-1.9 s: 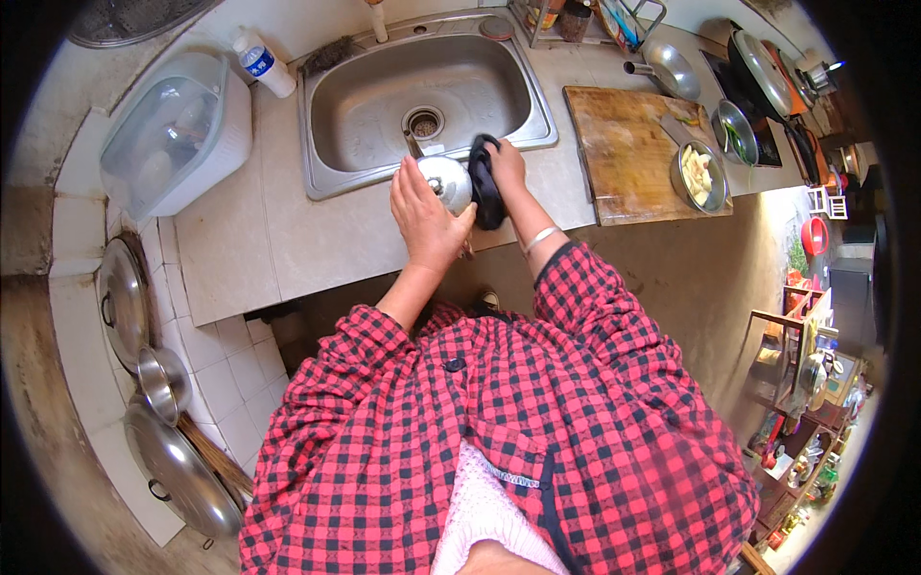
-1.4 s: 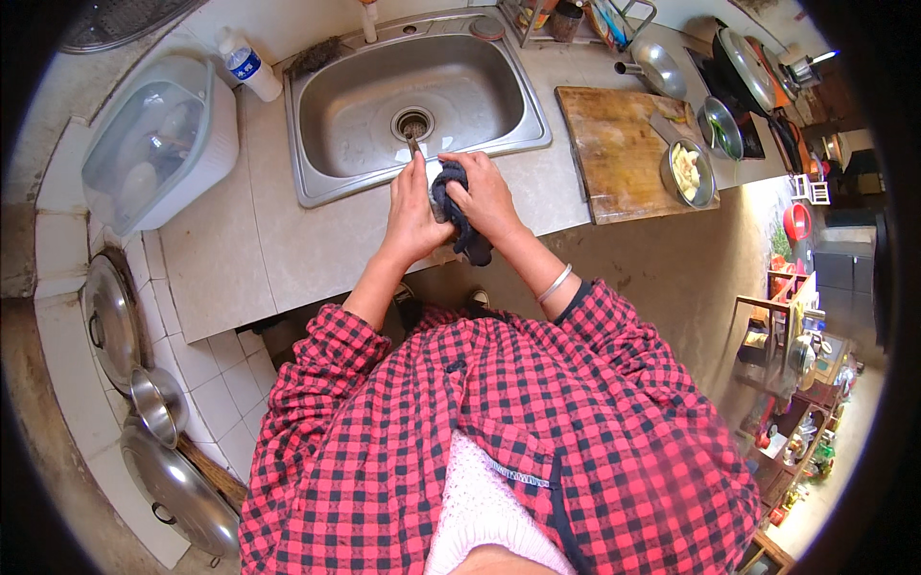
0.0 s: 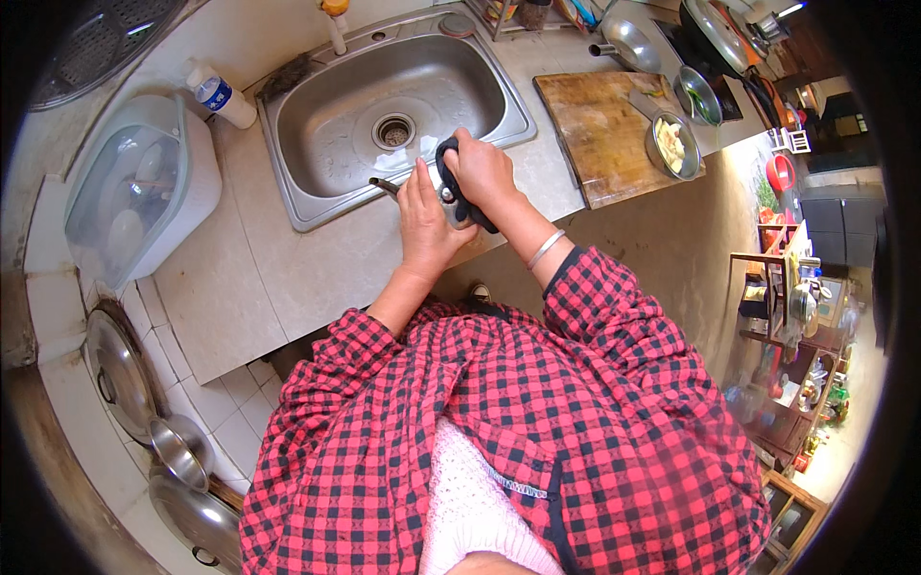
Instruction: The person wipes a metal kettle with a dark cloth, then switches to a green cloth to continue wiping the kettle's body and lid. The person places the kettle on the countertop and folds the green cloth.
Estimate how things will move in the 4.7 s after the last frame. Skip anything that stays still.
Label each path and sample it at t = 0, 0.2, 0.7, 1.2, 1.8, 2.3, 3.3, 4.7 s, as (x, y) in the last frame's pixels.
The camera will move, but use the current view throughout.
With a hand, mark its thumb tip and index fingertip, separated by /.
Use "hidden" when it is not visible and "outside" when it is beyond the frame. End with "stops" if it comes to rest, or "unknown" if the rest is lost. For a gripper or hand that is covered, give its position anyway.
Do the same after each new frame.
metal kettle: (443, 193) (447, 192) (458, 196) (452, 201) (460, 202) (456, 202) stops
dark cloth: (459, 184) (464, 174) (519, 189) (473, 197) (523, 200) (477, 202) (462, 196) (490, 182)
left hand: (475, 224)/(418, 159) (478, 220)/(418, 161) (471, 231)/(439, 145) (477, 231)/(434, 156) (472, 238)/(437, 154) (471, 236)/(443, 162) (473, 235)/(439, 169) (473, 236)/(422, 169)
right hand: (448, 153)/(460, 147) (455, 136)/(467, 136) (513, 155)/(517, 147) (467, 162)/(480, 161) (521, 167)/(525, 158) (476, 167)/(487, 160) (464, 164)/(474, 161) (470, 138)/(473, 130)

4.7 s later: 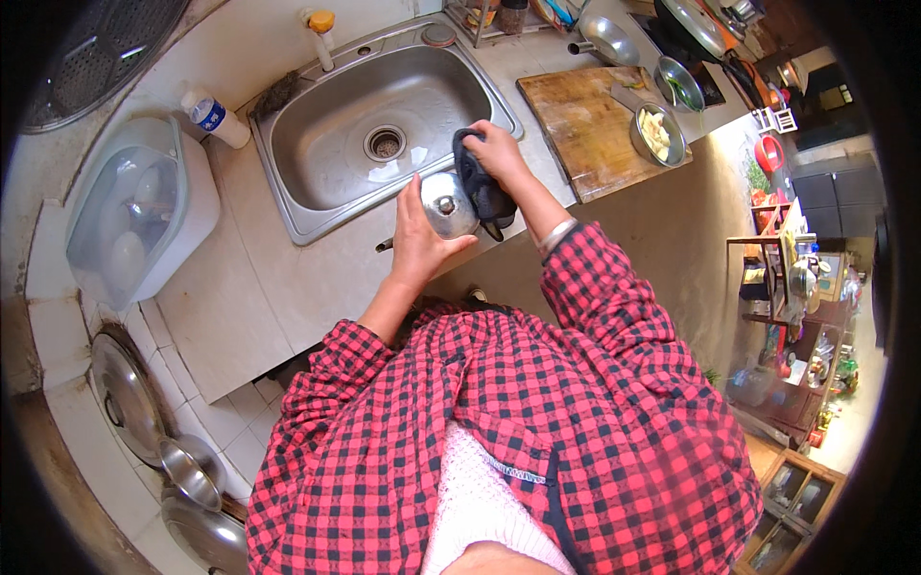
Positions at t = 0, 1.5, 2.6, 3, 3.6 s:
dark cloth: (482, 183) (470, 192) (481, 213) (473, 207) (472, 203)
right hand: (459, 141)/(462, 133) (470, 196)/(459, 179) (483, 220)/(473, 197) (478, 220)/(467, 196) (473, 213)/(463, 189)

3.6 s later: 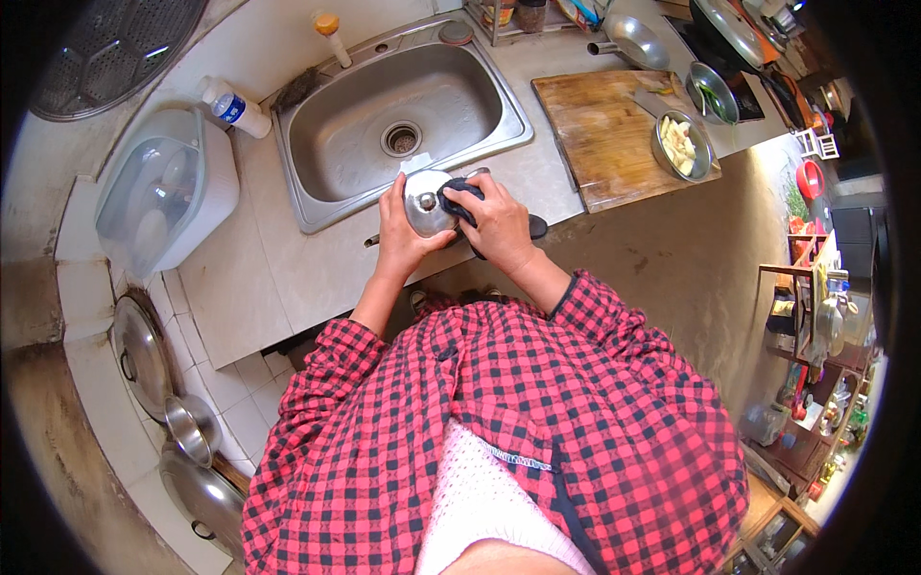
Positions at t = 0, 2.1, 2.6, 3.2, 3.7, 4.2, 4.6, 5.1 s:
metal kettle: (429, 203) (431, 215) (432, 214) (434, 215) (439, 203) (453, 206) (445, 203) (443, 203)
dark cloth: (463, 206) (420, 199) (423, 198) (425, 200) (436, 233) (450, 253) (440, 240) (466, 232)
left hand: (450, 235)/(399, 174) (453, 216)/(393, 173) (459, 218)/(392, 172) (457, 216)/(395, 174) (458, 216)/(401, 172) (465, 234)/(404, 166) (459, 233)/(408, 164) (457, 237)/(409, 169)
right hand: (465, 215)/(454, 190) (423, 199)/(425, 195) (425, 197)/(425, 194) (431, 207)/(421, 194) (428, 209)/(423, 195) (457, 266)/(438, 246) (447, 256)/(429, 235) (471, 244)/(454, 221)

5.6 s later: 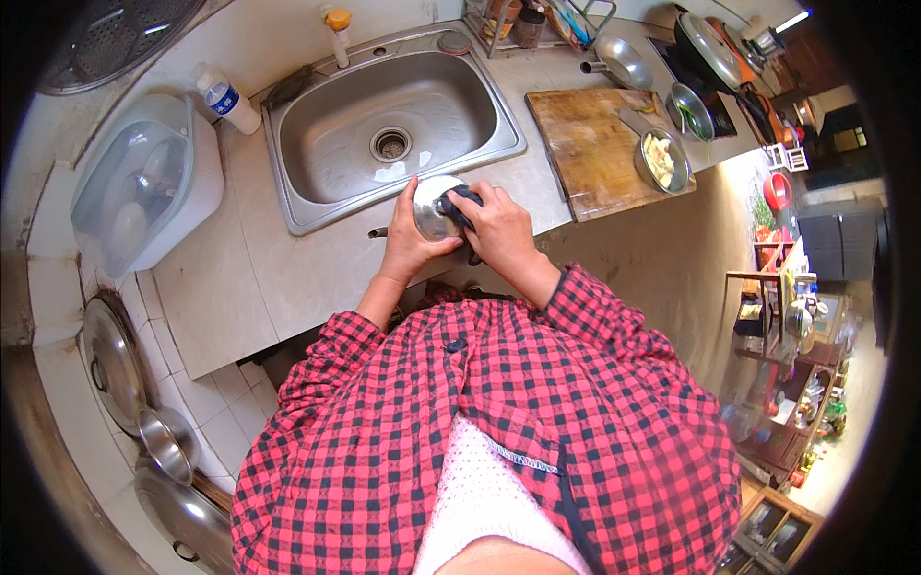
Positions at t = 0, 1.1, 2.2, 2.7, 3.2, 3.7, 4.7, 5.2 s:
dark cloth: (463, 210) (440, 195) (421, 219) (476, 238) (462, 203) (488, 197) (505, 191) (478, 213)
left hand: (458, 241)/(413, 177) (466, 236)/(410, 180) (465, 232)/(425, 178) (465, 247)/(410, 177) (471, 231)/(410, 165) stops
right hand: (466, 218)/(453, 195) (437, 200)/(418, 199) (429, 226)/(409, 215) (488, 246)/(467, 238) (471, 200)/(452, 191) (487, 170)/(474, 165) (507, 163)/(488, 156) (483, 209)/(478, 202)

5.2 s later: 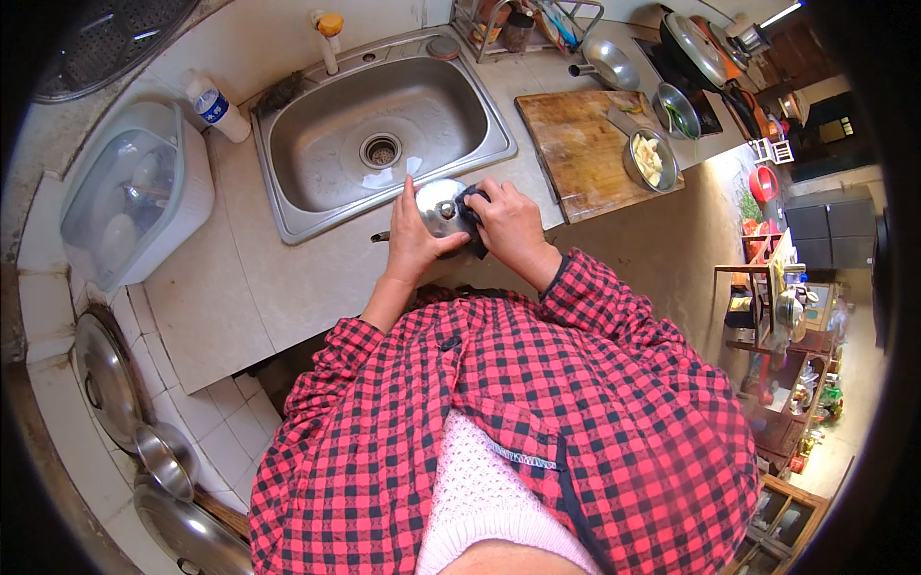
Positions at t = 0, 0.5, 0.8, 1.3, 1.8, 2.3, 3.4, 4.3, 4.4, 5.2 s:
dark cloth: (473, 217) (469, 217) (469, 229) (478, 224) (453, 226) (443, 206) (496, 230) (468, 236) (479, 250) (474, 227)
left hand: (462, 236)/(406, 176) (463, 245)/(417, 173) (457, 242)/(422, 176) (466, 250)/(423, 170) (462, 236)/(424, 169) (455, 221)/(418, 168) (456, 240)/(450, 172) (445, 237)/(430, 175) (444, 237)/(432, 175) (447, 231)/(419, 172)
right hand: (478, 214)/(474, 207) (474, 223)/(463, 201) (472, 248)/(462, 224) (484, 226)/(473, 199) (454, 223)/(446, 205) (445, 224)/(439, 207) (501, 204)/(508, 199) (474, 250)/(464, 234) (484, 248)/(479, 228) (477, 236)/(476, 210)

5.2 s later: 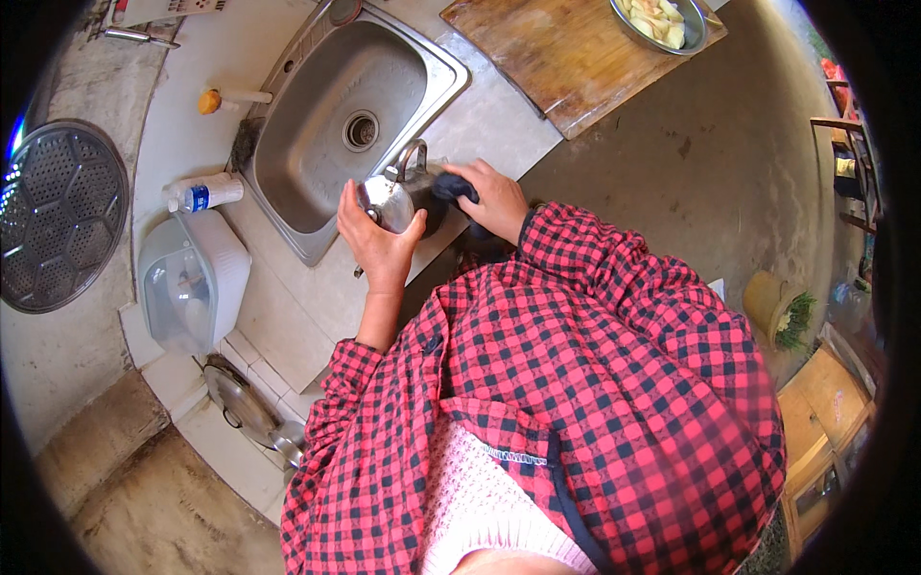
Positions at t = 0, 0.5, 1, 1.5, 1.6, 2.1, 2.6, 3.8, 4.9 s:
metal kettle: (399, 201) (399, 206) (388, 231) (375, 241) (373, 244) (372, 246) (359, 261) (351, 277) (352, 270)
dark cloth: (453, 190) (441, 187) (428, 194) (393, 218) (396, 221) (416, 216) (386, 211) (342, 257) (324, 241)
left hand: (417, 214)/(350, 181) (414, 228)/(353, 185) (406, 260)/(331, 213) (394, 252)/(335, 217) (391, 255)/(331, 224) (387, 255)/(323, 232) (376, 279)/(305, 248) (382, 298)/(301, 264) (391, 271)/(302, 267)
right hand: (462, 198)/(447, 170) (446, 194)/(429, 177) (426, 194)/(409, 180) (400, 224)/(378, 216) (406, 224)/(387, 219) (411, 206)/(396, 205) (392, 226)/(373, 223) (340, 259)/(318, 246) (326, 241)/(319, 234)

